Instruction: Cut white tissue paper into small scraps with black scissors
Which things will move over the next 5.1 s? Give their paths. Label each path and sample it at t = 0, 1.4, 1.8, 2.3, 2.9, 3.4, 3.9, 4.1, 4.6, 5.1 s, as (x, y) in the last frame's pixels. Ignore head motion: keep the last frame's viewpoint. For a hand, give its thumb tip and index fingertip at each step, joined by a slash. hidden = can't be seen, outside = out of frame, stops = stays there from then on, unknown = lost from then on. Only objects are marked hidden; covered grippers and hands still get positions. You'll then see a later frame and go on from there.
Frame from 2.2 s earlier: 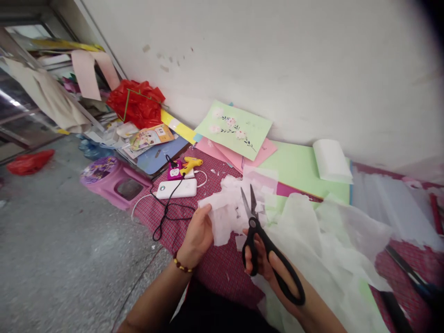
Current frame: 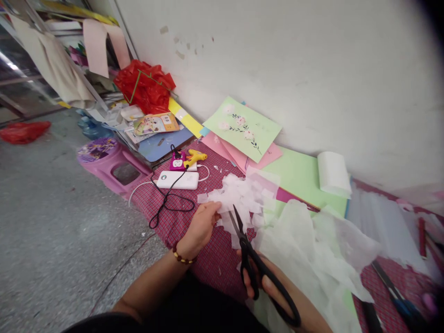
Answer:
black scissors: (252, 256) (264, 243) (278, 234) (283, 233) (281, 215) (275, 212) (274, 215) (271, 215) (268, 213) (266, 214)
white tissue paper sheet: (223, 211) (223, 199) (209, 195) (211, 189) (226, 173) (230, 176) (233, 177) (234, 179) (236, 181) (236, 183)
left hand: (222, 203)/(221, 212) (225, 200)/(225, 194) (209, 190)/(212, 181) (205, 184)/(213, 175) (219, 173)/(228, 164) (227, 178)/(227, 173) (232, 181)/(231, 175) (235, 186)/(235, 178) (236, 188)/(238, 181) (239, 191)/(239, 197)
right hand: (264, 276)/(239, 254) (273, 248)/(254, 242) (287, 253)/(280, 222) (289, 248)/(281, 220) (279, 228)/(267, 207) (273, 225)/(264, 209) (275, 228)/(264, 212) (271, 228)/(262, 211) (266, 224)/(260, 214) (266, 228)/(258, 212)

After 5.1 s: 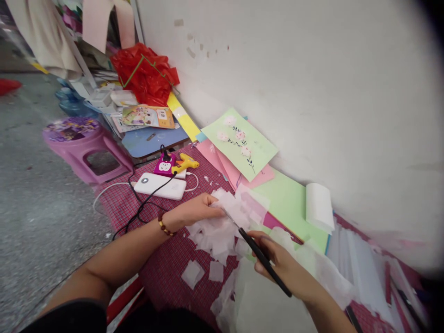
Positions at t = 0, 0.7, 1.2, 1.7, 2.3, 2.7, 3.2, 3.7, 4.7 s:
black scissors: (254, 246) (254, 234) (254, 236) (250, 235) (250, 237) (248, 238) (246, 236) (247, 236) (247, 233)
white tissue paper sheet: (228, 204) (224, 208) (212, 191) (218, 194) (221, 195) (225, 201) stops
left hand: (229, 216)/(227, 221) (221, 218)/(224, 214) (206, 182)/(212, 178) (215, 190)/(216, 186) (221, 203)/(222, 189) (224, 215)/(228, 206) (227, 219)/(232, 209) (228, 210)/(225, 201) (226, 213)/(221, 206)
right hand: (251, 264)/(244, 241) (248, 243)/(246, 232) (262, 255)/(246, 233) (255, 249)/(242, 235) (251, 250)/(242, 237) (250, 250)/(240, 238) (246, 248)/(241, 242) (248, 249)/(240, 241) (248, 243)/(239, 233)

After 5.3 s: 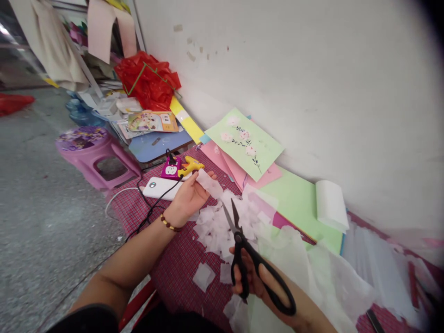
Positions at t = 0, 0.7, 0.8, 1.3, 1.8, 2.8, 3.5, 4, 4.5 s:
black scissors: (245, 250) (211, 258) (213, 267) (211, 276) (211, 268) (207, 256) (209, 259) stops
white tissue paper sheet: (210, 184) (199, 199) (201, 203) (200, 214) (193, 203) (198, 212) (191, 204) (198, 211) (198, 216)
left hand: (198, 172)/(207, 169) (179, 187)/(192, 184) (188, 193)/(191, 191) (194, 204)/(192, 201) (191, 205)/(188, 202) (205, 214)/(201, 211) (194, 207)/(190, 206) (200, 213)/(194, 216) (205, 218)/(196, 223)
right hand: (260, 266)/(236, 256) (207, 276)/(193, 260) (209, 284)/(195, 266) (208, 295)/(197, 292) (213, 280)/(200, 274) (209, 268)/(200, 259) (209, 272)/(201, 260) (206, 279)/(200, 265) (204, 278)/(201, 265)

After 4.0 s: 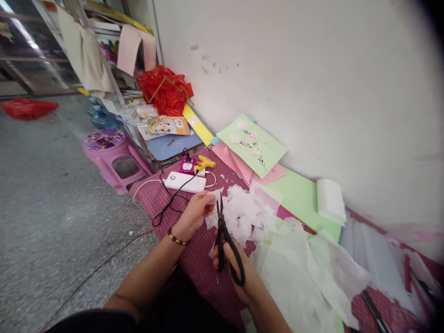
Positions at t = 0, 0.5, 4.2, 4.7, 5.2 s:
black scissors: (223, 233) (224, 235) hidden hidden (230, 270)
right hand: (224, 243)/(216, 239) (222, 244)/(217, 240) outside outside outside

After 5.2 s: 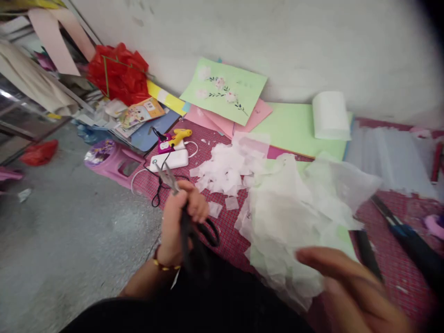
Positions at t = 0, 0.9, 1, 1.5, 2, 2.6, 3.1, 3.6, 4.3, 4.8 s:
black scissors: (187, 217) (288, 232) (292, 230) (288, 230) (282, 232) (275, 232) (269, 245) (272, 239) (276, 231) (285, 216)
small white tissue paper piece: hidden hidden hidden hidden hidden hidden (236, 149) (235, 156) (254, 179) (257, 171)
left hand: (191, 191)/(195, 189) (223, 197)/(223, 188) (228, 194)/(229, 178) (191, 174)/(193, 161) (203, 174)/(213, 160) (211, 162)/(210, 159) (232, 144)/(227, 147) (231, 152)/(224, 155) (256, 183)/(248, 178) (262, 173)/(253, 175)
right hand: (314, 270)/(310, 251) (278, 251)/(273, 221) (285, 246)/(279, 219) (284, 249)/(276, 222) (279, 255)/(270, 228) (279, 263)/(264, 230) (269, 276)/(255, 236) unknown

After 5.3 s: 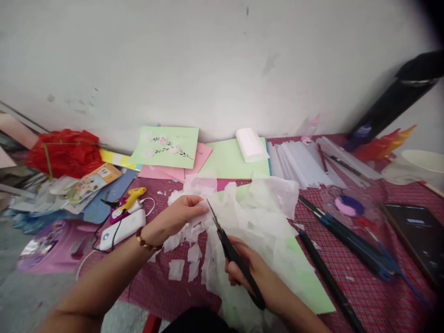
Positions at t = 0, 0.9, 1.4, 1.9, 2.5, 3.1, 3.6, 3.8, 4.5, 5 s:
black scissors: (228, 248) (211, 242) (217, 240) (194, 247) (204, 248) (199, 255) (202, 247) (202, 251) (208, 230) (199, 257)
small white tissue paper piece: (207, 205) (190, 207) (181, 208) (168, 210) (178, 201) (169, 206) (172, 205) (155, 206) hidden hidden
right hand: (221, 264)/(214, 244) (202, 246)/(211, 263) (214, 239)/(211, 249) (189, 260)/(187, 255) (192, 257)/(192, 247) (197, 262)/(195, 269) (193, 256)/(193, 254) (201, 262)/(194, 257) (215, 238)/(205, 243) (198, 270)/(194, 268)

